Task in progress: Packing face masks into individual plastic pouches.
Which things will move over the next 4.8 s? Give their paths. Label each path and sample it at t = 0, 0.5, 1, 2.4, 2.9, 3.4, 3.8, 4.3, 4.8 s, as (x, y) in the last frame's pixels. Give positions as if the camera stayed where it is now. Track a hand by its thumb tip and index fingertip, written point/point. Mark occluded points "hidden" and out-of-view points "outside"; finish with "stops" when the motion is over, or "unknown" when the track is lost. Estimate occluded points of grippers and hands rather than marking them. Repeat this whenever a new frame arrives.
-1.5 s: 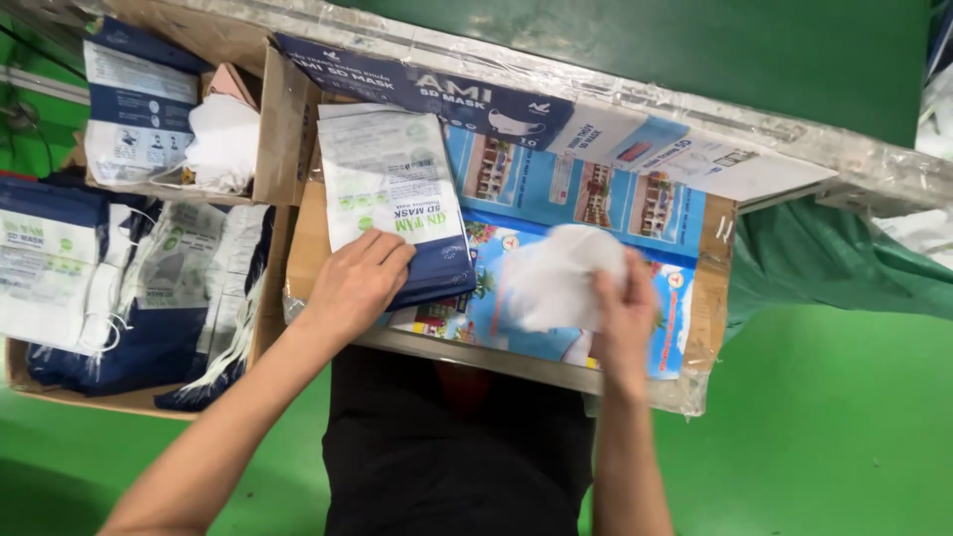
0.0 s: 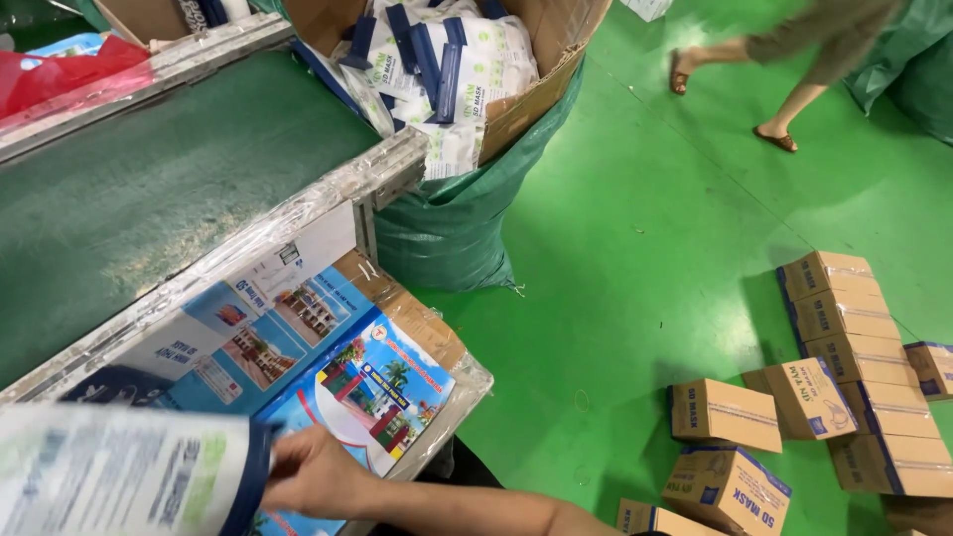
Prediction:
white and navy mask pouch: (134, 473) (185, 479) (254, 507) hidden hidden hidden hidden hidden hidden
stack of white face masks: hidden hidden hidden (278, 414) (306, 444) (363, 389) outside (259, 517) (250, 517)
white and navy mask pouch: hidden hidden outside outside outside outside outside (83, 531) (102, 496)
right hand: (258, 484)/(248, 463) (270, 453)/(256, 432) (293, 439)/(286, 420) (305, 412)/(281, 375) (320, 476)/(300, 371) (357, 396)/(347, 374) (235, 520)/(214, 493) (229, 475)/(222, 450) (260, 473)/(249, 459)

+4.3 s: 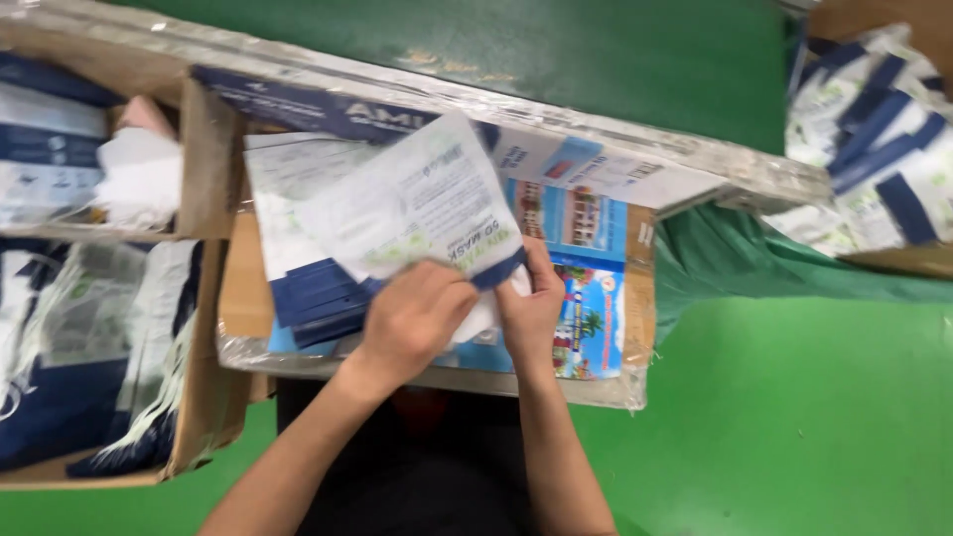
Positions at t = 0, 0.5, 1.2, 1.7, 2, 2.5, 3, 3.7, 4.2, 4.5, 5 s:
stack of white face masks: (479, 310) (458, 300) hidden hidden hidden hidden hidden hidden hidden hidden hidden
white and navy mask pouch: (424, 208) (421, 193) (455, 226) (510, 308) (516, 310) (864, 145) hidden hidden hidden hidden hidden
stack of white face masks: hidden outside outside outside outside outside (582, 250) (559, 300) (600, 309) (645, 324) (521, 357)
white and navy mask pouch: hidden hidden (370, 224) (370, 224) (370, 224) (370, 224) (370, 224) (370, 224) (422, 245) (461, 279) (488, 275)
left hand: (456, 289)/(454, 282) (447, 259)/(439, 240) (463, 279)/(452, 251) (476, 288)/(477, 277) (475, 301)/(467, 311) outside (516, 261)/(545, 211) (527, 317)/(542, 248) (447, 292)/(455, 265) (482, 343)/(486, 319) (491, 329)/(493, 317)
right hand: (490, 265)/(504, 247) (489, 281)/(487, 265) (525, 279)/(524, 253) (547, 301)/(556, 284) (555, 295)/(561, 284) (719, 252)/(714, 209) (577, 264)/(620, 217) (520, 331)/(568, 265) (621, 317)/(621, 303) (639, 331)/(649, 323) (527, 335)/(530, 321)

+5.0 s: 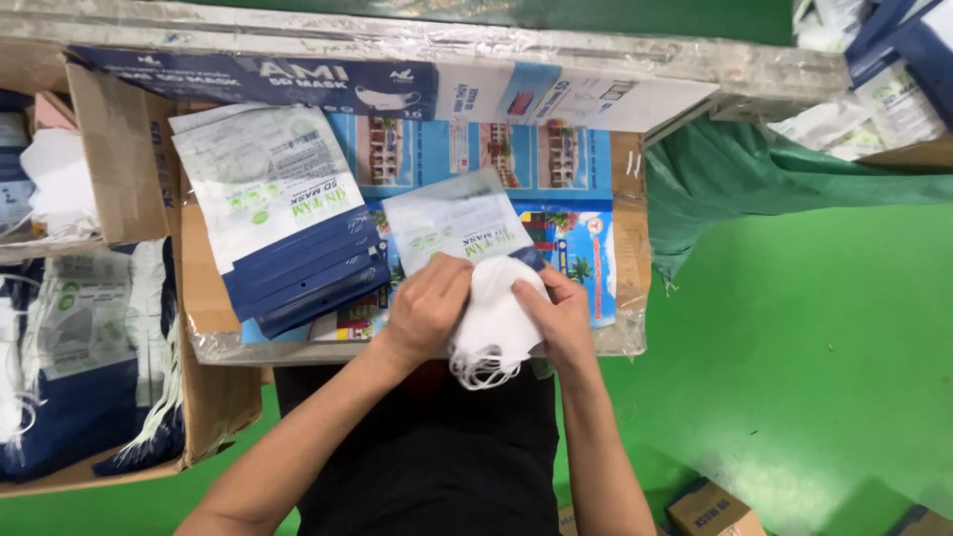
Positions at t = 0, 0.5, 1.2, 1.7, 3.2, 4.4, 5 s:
white and navy mask pouch: (459, 231) (459, 201) (479, 216) (509, 236) hidden hidden hidden
stack of white face masks: hidden hidden hidden hidden (449, 80) (517, 256) (505, 266)
left hand: (470, 288)/(469, 275) (457, 266)/(448, 240) (475, 268)/(478, 253) (468, 279)/(428, 222) (387, 89)/(410, 38) (502, 303)/(508, 211) (447, 289)/(434, 227)
right hand: (516, 291)/(519, 276) (527, 260)/(546, 229) (496, 281)/(495, 262) (564, 262)/(566, 238) (567, 190)/(629, 121) (511, 283)/(554, 216) (548, 279)/(550, 255)

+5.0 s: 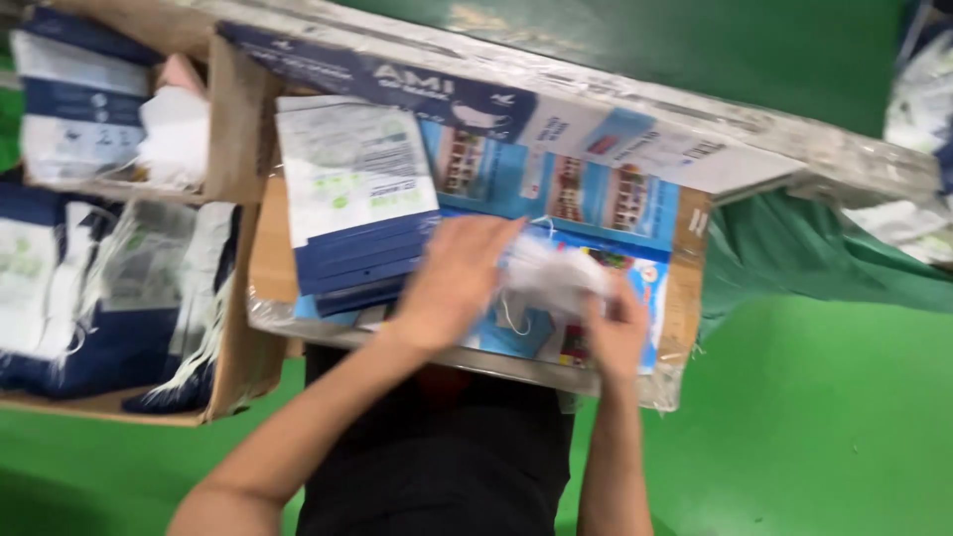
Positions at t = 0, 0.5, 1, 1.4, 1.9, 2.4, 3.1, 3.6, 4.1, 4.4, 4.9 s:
stack of white face masks: (554, 275) (437, 281) (497, 294) (504, 299) hidden hidden hidden hidden hidden hidden hidden
white and navy mask pouch: (362, 194) (373, 172) (455, 185) (464, 187) (483, 183) (571, 223) (564, 295) (709, 199) hidden hidden hidden
stack of white face masks: hidden hidden hidden hidden outside outside outside outside (577, 94) (596, 256) (578, 262)
left hand: (501, 285)/(504, 222) (402, 233)/(397, 225) (479, 268)/(475, 259) (480, 242)/(471, 221) (502, 253)/(503, 246) (525, 288)/(503, 244) (518, 264)/(505, 271) (447, 23)/outside (488, 117)/(525, 56) (566, 298)/(585, 191) (540, 261)/(566, 216)
right hand: (595, 296)/(601, 272) (472, 248)/(479, 226) (527, 237)/(546, 213) (520, 255)/(538, 224) (535, 270)/(535, 258) (612, 262)/(619, 239) (611, 273)/(616, 274) (689, 271)/(685, 250) (638, 205)/(712, 148) (597, 275)/(642, 226) (582, 291)/(603, 256)

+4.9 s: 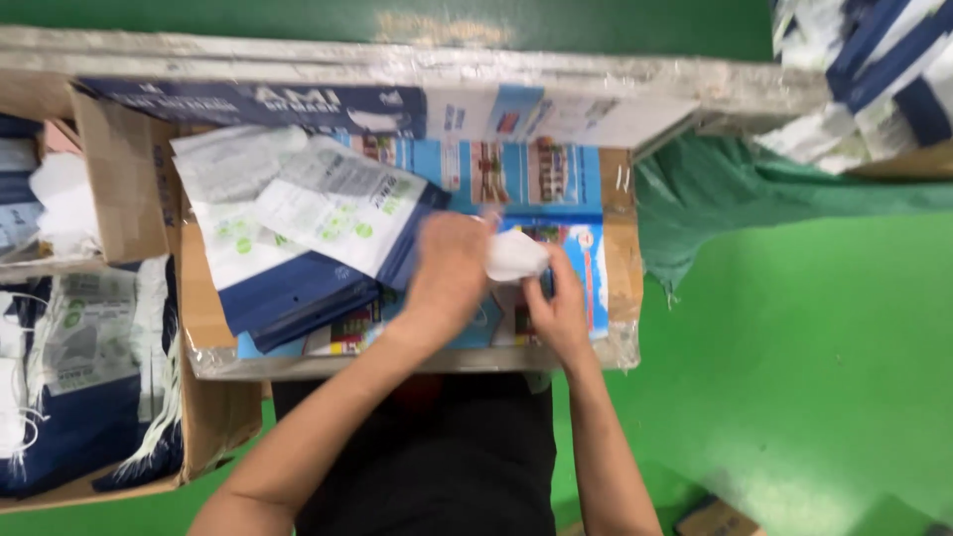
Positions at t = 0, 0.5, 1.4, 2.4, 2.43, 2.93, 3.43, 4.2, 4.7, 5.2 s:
stack of white face masks: (515, 255) (558, 259) (530, 285) (574, 283) (567, 303) (484, 312) (484, 330) hidden hidden hidden
white and navy mask pouch: (353, 208) (353, 208) (353, 208) (410, 218) (412, 217) (427, 228) (456, 210) (444, 246) (453, 295) (492, 326)
left hand: (477, 263)/(489, 212) (448, 276)/(459, 242) (511, 319)/(512, 215) (437, 291)/(448, 266) (436, 289)/(446, 265) (446, 277)/(445, 263) (454, 278)/(438, 252) (451, 287)/(436, 250) (375, 289)/(378, 263) unknown
right hand: (528, 282)/(539, 243) (592, 251)/(596, 235) (543, 296)/(567, 256) (585, 282)/(585, 263) (578, 285)/(576, 262) (500, 285)/(503, 276) (503, 277)/(519, 248) (466, 292)/(469, 261) (521, 293)/(520, 273) (523, 276)/(525, 268)

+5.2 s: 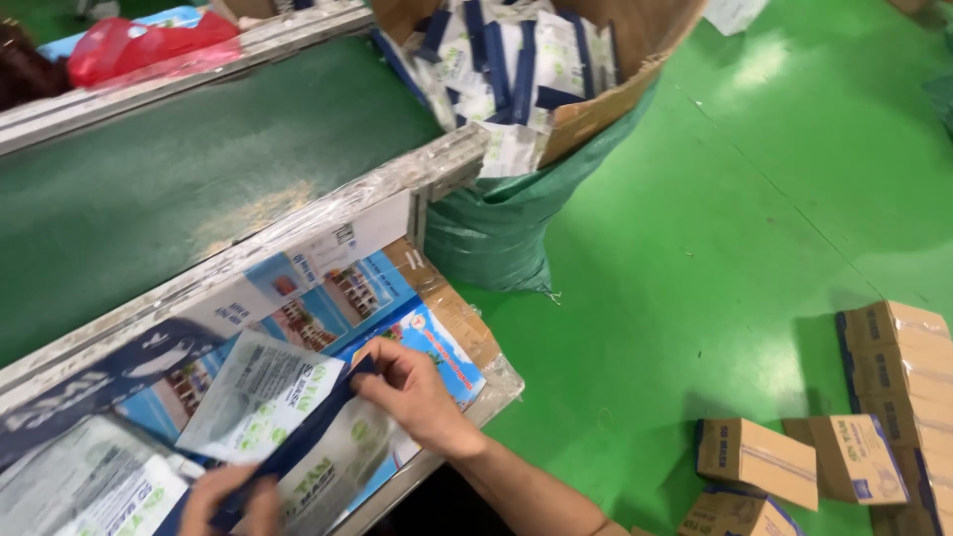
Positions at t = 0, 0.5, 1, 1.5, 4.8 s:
white and navy mask pouch: (320, 462) (404, 270) hidden hidden hidden
stack of white face masks: hidden outside outside (342, 414) hidden
white and navy mask pouch: (265, 402) (265, 402) (265, 402) (265, 402) (273, 463)
right hand: (347, 395)/(346, 387) (443, 311)/(439, 282) (399, 337)/(392, 315) (400, 402)/(381, 343) (357, 495)/(335, 483)

